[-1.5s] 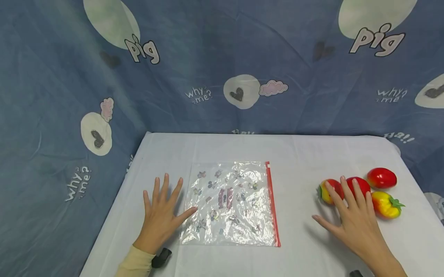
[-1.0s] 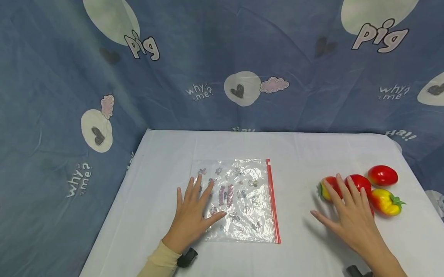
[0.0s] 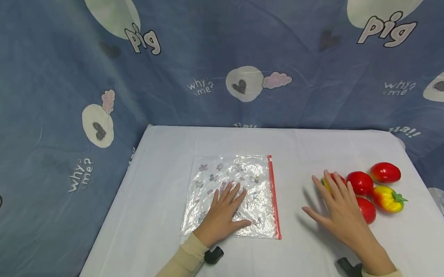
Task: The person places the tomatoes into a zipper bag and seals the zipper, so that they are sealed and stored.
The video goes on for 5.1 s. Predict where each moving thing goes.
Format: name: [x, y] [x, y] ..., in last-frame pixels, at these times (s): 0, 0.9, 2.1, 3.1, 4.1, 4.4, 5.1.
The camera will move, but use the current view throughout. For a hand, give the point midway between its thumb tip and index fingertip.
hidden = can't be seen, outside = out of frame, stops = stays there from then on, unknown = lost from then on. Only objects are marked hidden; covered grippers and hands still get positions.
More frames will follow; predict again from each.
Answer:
left hand: [241, 205] [238, 204] [237, 200] [235, 200] [273, 206] [269, 204] [259, 209]
right hand: [301, 194] [291, 194] [268, 177] [263, 175] stops

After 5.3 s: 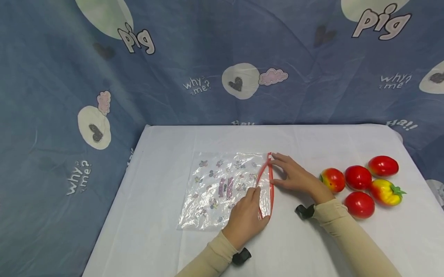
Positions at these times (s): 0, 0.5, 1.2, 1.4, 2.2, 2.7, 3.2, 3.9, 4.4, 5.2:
red and yellow tomato with green stem: [333, 180] [333, 180] [333, 180] [333, 180] [333, 180] [332, 180] [331, 179] [306, 173] [308, 174] [280, 171]
left hand: [257, 201] [254, 197] [252, 196] [254, 197] [253, 197] [251, 194] stops
right hand: [262, 173] [262, 173] [261, 173] [261, 173] [316, 173] [324, 180] [321, 178] [302, 174] [304, 175] [278, 174]

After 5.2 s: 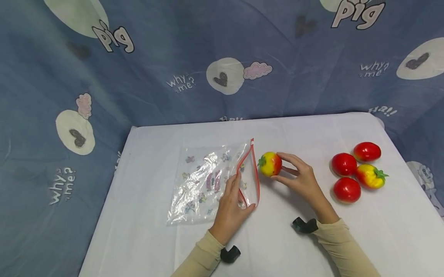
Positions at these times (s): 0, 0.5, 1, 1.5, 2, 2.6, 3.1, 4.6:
red and yellow tomato with green stem: [270, 164] [253, 168] [250, 168] [245, 167] [240, 167] [232, 169] [225, 170] hidden
right hand: [268, 166] [251, 169] [245, 170] [243, 169] [238, 171] [233, 171] [227, 170] unknown

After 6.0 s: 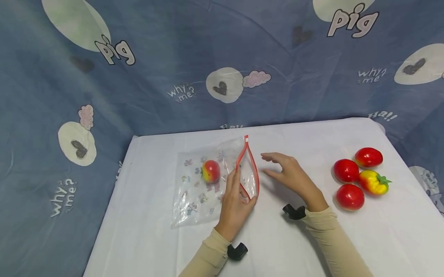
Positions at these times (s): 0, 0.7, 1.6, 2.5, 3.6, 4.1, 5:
round red tomato: [346, 171] [346, 171] [345, 170] [330, 162] [285, 161] [270, 162] [244, 165]
right hand: [256, 164] [322, 162] [334, 170] [322, 161] [279, 161] [264, 163] [237, 165]

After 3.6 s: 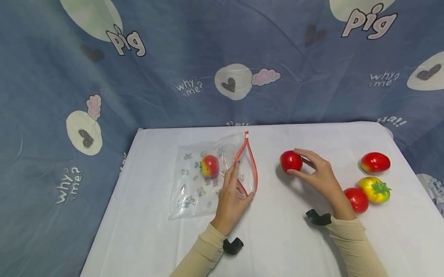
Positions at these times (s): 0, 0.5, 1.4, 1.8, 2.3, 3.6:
round red tomato: [291, 162] [276, 161] [250, 163] [247, 162] [241, 167] [229, 169]
right hand: [284, 161] [269, 162] [242, 163] [238, 162] [234, 166] [232, 170]

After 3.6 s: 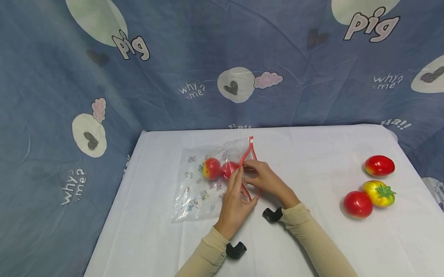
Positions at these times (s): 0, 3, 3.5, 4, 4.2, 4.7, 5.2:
round red tomato: [231, 172] hidden [208, 173] stops

